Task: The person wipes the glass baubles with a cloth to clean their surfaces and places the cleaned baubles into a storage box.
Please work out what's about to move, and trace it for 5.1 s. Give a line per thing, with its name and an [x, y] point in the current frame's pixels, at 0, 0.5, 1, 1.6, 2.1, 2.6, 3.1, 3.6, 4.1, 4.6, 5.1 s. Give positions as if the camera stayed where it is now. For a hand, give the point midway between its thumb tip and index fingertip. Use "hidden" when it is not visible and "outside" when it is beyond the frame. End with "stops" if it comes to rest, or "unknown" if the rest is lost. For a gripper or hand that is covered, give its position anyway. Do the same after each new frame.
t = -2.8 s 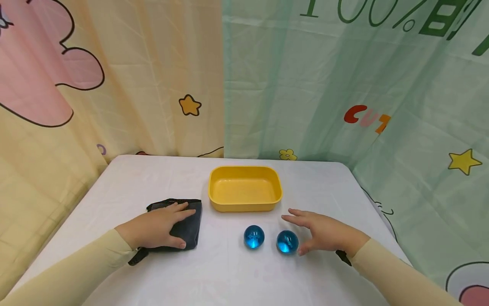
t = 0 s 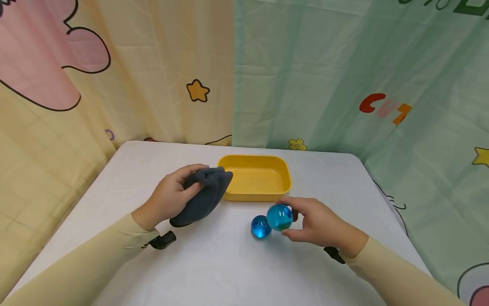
dark gray cloth: [203, 196] [225, 213] [231, 212] stops
blue glass ball: [280, 217] [248, 191] [248, 192] [248, 195] stops
left hand: [204, 177] [233, 186] [236, 190] stops
right hand: [276, 222] [244, 195] [244, 193] [246, 195] [245, 189] [245, 194] [244, 195] [243, 194] [244, 194] [242, 195] [247, 197]

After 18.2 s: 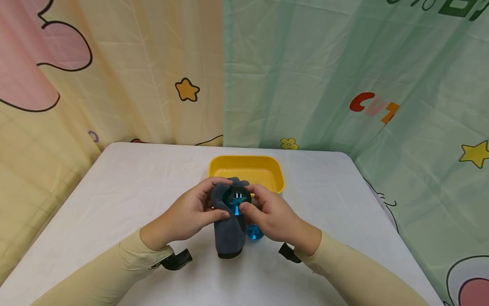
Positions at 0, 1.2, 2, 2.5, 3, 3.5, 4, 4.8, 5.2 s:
right hand: [236, 200] [235, 202] [236, 212] [235, 207] [236, 210] [235, 206] stops

